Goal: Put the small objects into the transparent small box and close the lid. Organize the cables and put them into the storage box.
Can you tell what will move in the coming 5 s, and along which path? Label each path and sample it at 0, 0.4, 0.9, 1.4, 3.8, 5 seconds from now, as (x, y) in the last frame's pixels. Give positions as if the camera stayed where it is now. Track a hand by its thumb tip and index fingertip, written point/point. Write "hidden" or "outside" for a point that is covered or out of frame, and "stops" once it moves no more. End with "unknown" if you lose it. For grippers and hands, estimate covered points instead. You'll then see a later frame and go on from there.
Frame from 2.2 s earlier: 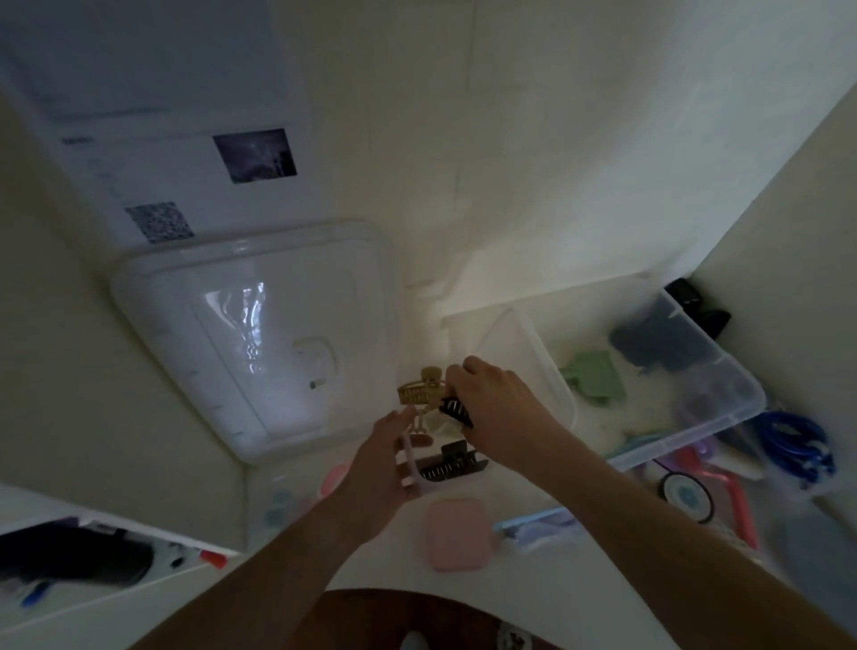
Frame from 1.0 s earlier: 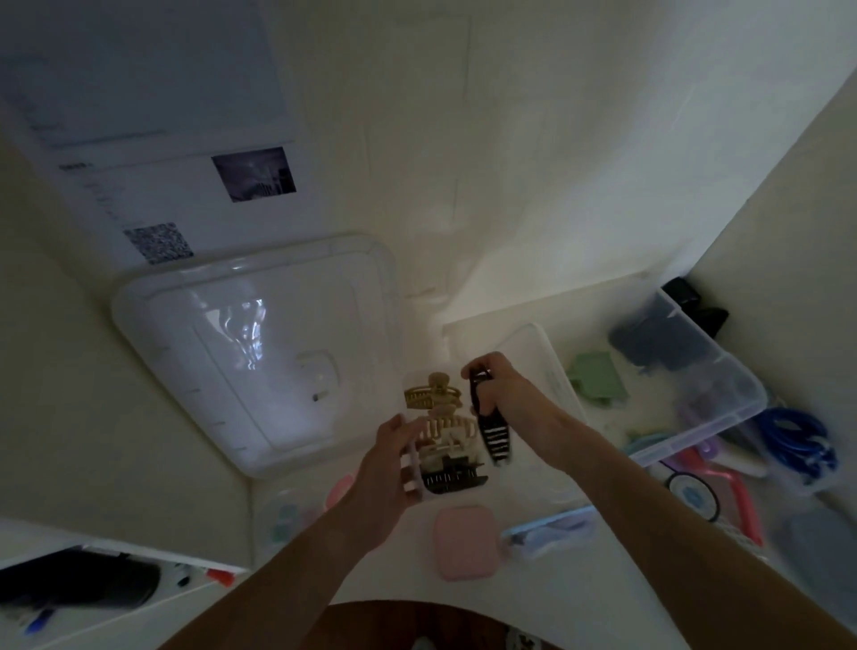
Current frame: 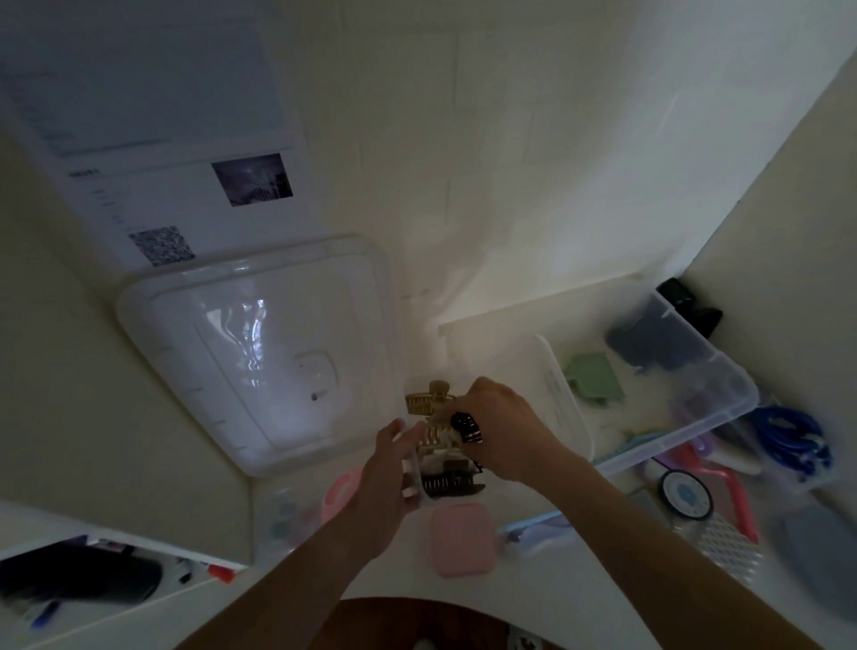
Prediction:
black hair claw clip: (466, 428) (455, 420) (460, 417) (484, 412) (444, 443) (444, 443)
small clear lid with white rim: (542, 393) (551, 400) (522, 403) (466, 421) (434, 445) hidden
blue dotted stick: (640, 437) (640, 437) (640, 437) (640, 437) (640, 437) (602, 464)
left hand: (428, 427)/(417, 420) (431, 425)/(420, 416) (416, 421)/(413, 412) (410, 403)/(446, 419) (371, 493)/(378, 474) (560, 382)/(559, 370)
right hand: (466, 434)/(443, 413) (459, 424)/(448, 399) (558, 359)/(562, 339) (452, 463)/(453, 413) (427, 482)/(434, 479) (645, 437)/(626, 415)

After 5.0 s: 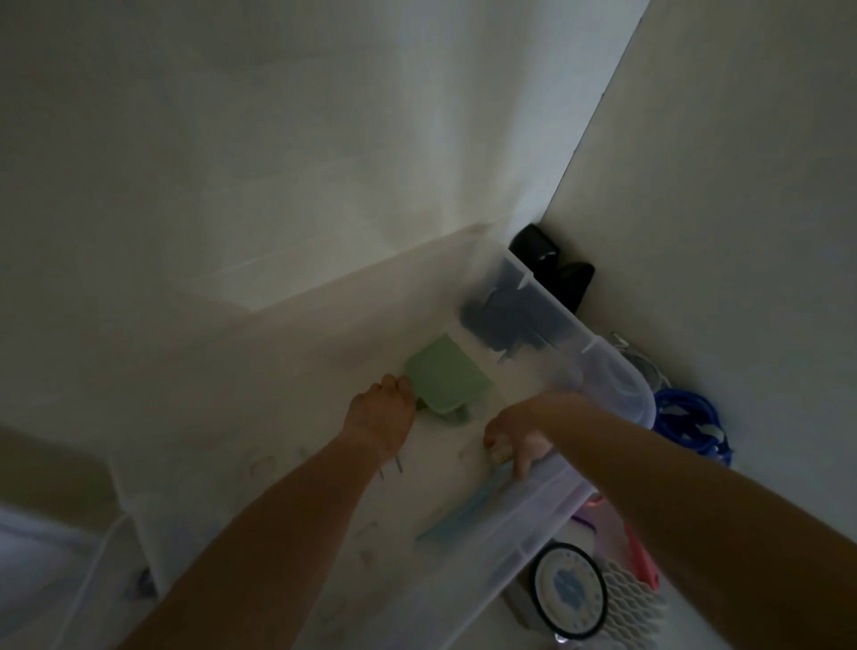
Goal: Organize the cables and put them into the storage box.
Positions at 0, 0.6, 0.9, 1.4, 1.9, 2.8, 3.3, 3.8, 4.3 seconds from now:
green mini dustpan with brush: (446, 375) (466, 359) outside outside outside outside stops
blue dotted stick: (466, 511) (500, 430) outside (487, 606) stops
coiled blue cable: (690, 423) (690, 423) (690, 423) (690, 423) (690, 423) (690, 423) (680, 432) (684, 428) outside
coiled white cable: (640, 362) (640, 362) (640, 362) (640, 362) (640, 362) (640, 362) (636, 377) (627, 371) (757, 334)
long clear cable case: (669, 406) (669, 406) (669, 406) (669, 406) (669, 406) (669, 406) (669, 423) (670, 419) (856, 415)
left hand: (394, 404)/(395, 383) (400, 426)/(386, 366) outside outside outside (766, 534)/(719, 464) (669, 374)/(628, 350) (646, 381)/(628, 367) (790, 343)/(726, 322)
right hand: (513, 475)/(491, 434) (562, 444)/(577, 440) unknown

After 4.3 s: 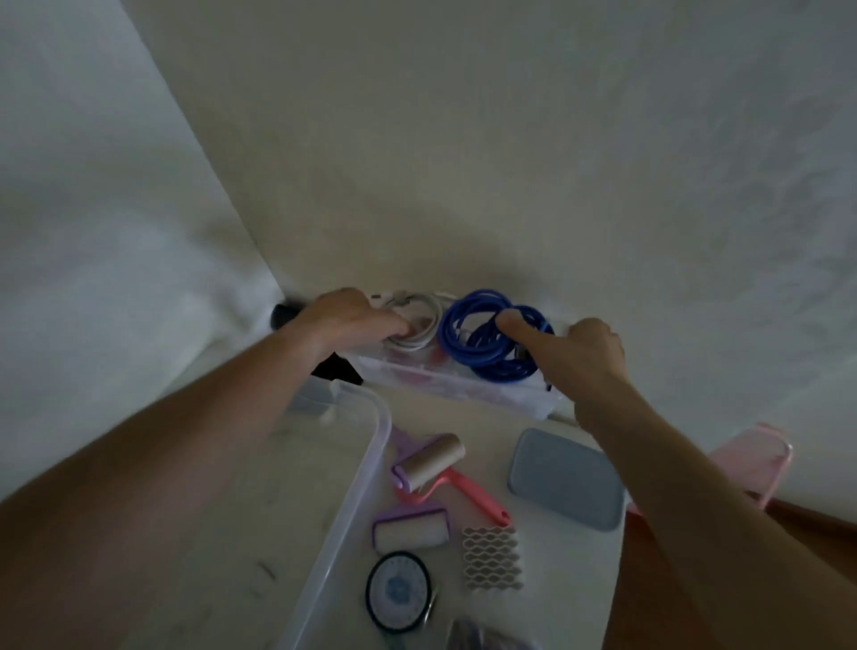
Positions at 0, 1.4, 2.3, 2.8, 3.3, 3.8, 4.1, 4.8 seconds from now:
coiled blue cable: (493, 335) (235, 534) (235, 533) (285, 583) stops
coiled white cable: (414, 322) (180, 629) (158, 614) (245, 644) (234, 648) stops
long clear cable case: (453, 359) (190, 620) (145, 622) (145, 622) (163, 588) (164, 593) (138, 609) (126, 615)
left hand: (415, 326)/(376, 333) outside outside/(99, 626) outside/(204, 620) (190, 634)/(129, 586) (185, 630)/(132, 588) (76, 615)/(11, 645) (14, 627)/outside
right hand: (500, 310)/(558, 350) (219, 550)/(260, 496) (230, 543)/(252, 498) (282, 585)/(286, 549) (271, 528)/(207, 502) (237, 514)/(206, 491) (212, 489)/(225, 437) (298, 573)/(302, 555)

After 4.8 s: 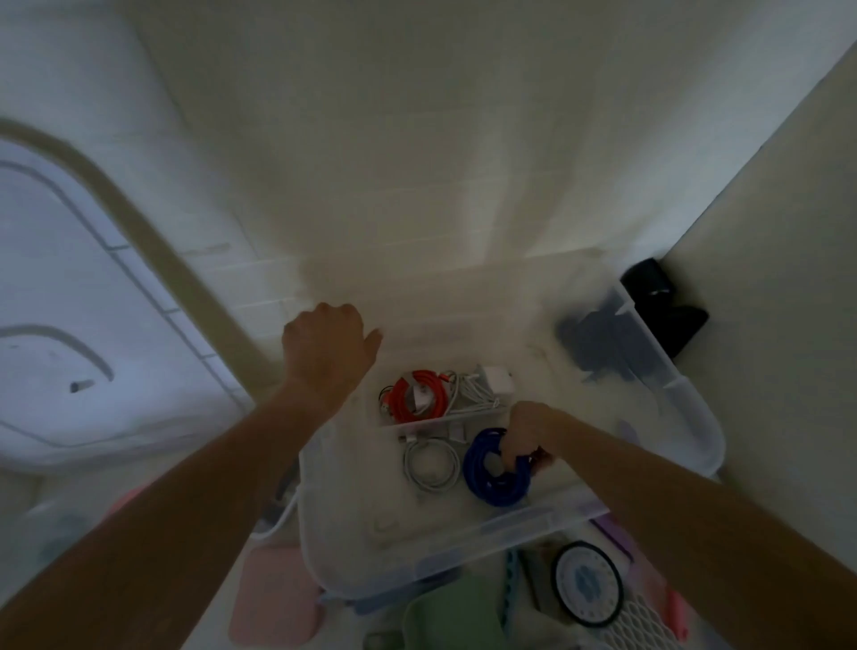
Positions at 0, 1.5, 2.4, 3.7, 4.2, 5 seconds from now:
coiled blue cable: (497, 466) (407, 387) (425, 395) (385, 393) (422, 398) (402, 392)
coiled white cable: (431, 464) (431, 464) (430, 463) (482, 385) stops
left hand: (385, 326)/(346, 338) (383, 366)/(392, 349) (420, 391)/(428, 332) (468, 396)/(454, 369) (407, 388)/(405, 363) (418, 404)/(426, 354)
right hand: (508, 471)/(519, 463) (421, 378)/(431, 379) (452, 446)/(458, 448) (484, 398)/(483, 384) (530, 380)/(557, 329) (513, 421)/(502, 359)

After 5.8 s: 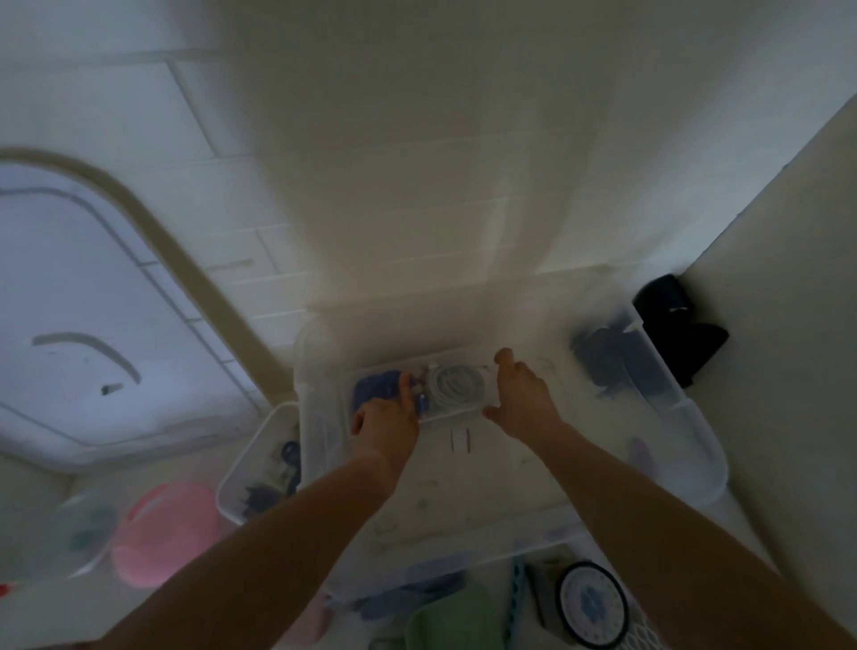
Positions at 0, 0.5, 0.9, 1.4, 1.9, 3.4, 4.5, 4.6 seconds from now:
gray-blue rectangular case: hidden outside outside outside outside (420, 399) (345, 397) (345, 397)
left hand: (398, 408)/(405, 366) (489, 399)/(463, 354) (681, 612)/(676, 526) outside outside (339, 415)/(355, 400) (154, 514)/(170, 471) (179, 495)/(198, 459)
right hand: (484, 409)/(501, 361) (558, 412)/(576, 388) outside/(796, 641) outside outside (477, 387)/(477, 391) (246, 517)/(273, 516) (265, 510)/(285, 511)

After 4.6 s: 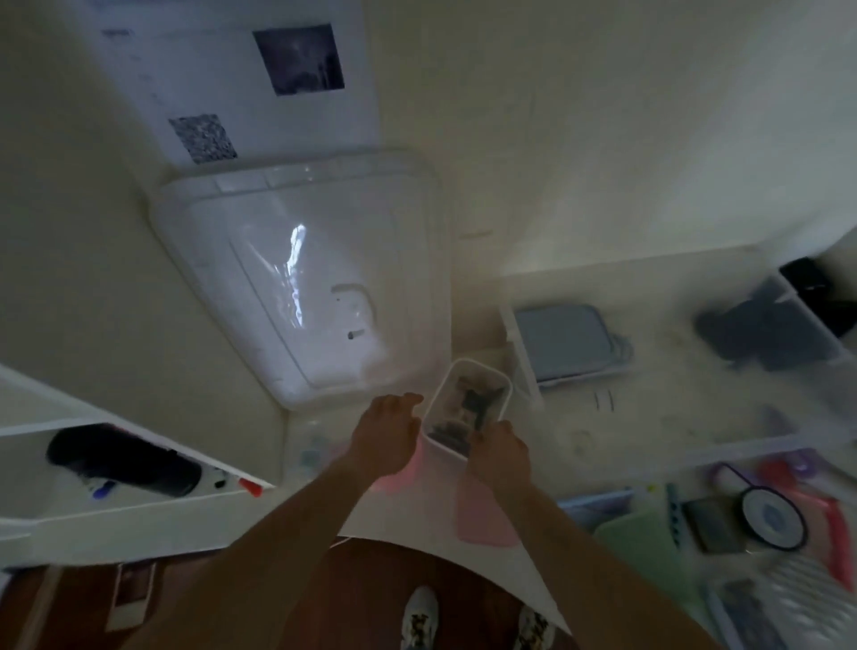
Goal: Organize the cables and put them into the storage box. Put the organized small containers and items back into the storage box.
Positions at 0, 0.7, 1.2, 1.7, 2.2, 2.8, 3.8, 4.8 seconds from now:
black hair claw clip: (478, 403) (476, 390) (551, 331) (656, 333) (722, 335) (726, 353) (707, 344) hidden
small clear box of hair clips: (466, 410) (459, 399) (534, 350) (731, 334) (703, 331) (714, 366) (700, 354) (679, 361)
small clear lid with white rim: (466, 406) (464, 386) (541, 331) (751, 324) (711, 322) (720, 361) (706, 349) (683, 356)
round pink container: (396, 460) (396, 460) (396, 460) hidden hidden hidden hidden (378, 454)
left hand: (415, 417)/(418, 393) (415, 369)/(429, 371) (478, 302)/(491, 306) (631, 318)/(642, 300) (554, 388)/(572, 338) (551, 390)/(586, 329) (545, 393)/(578, 340) (312, 467)/(292, 407)
right hand: (481, 433)/(487, 438) (490, 412)/(489, 417) (587, 366)/(578, 353) (759, 347)/(756, 352) (696, 351)/(696, 352) (764, 370)/(767, 369) (699, 404)/(707, 349) (382, 458)/(417, 427)

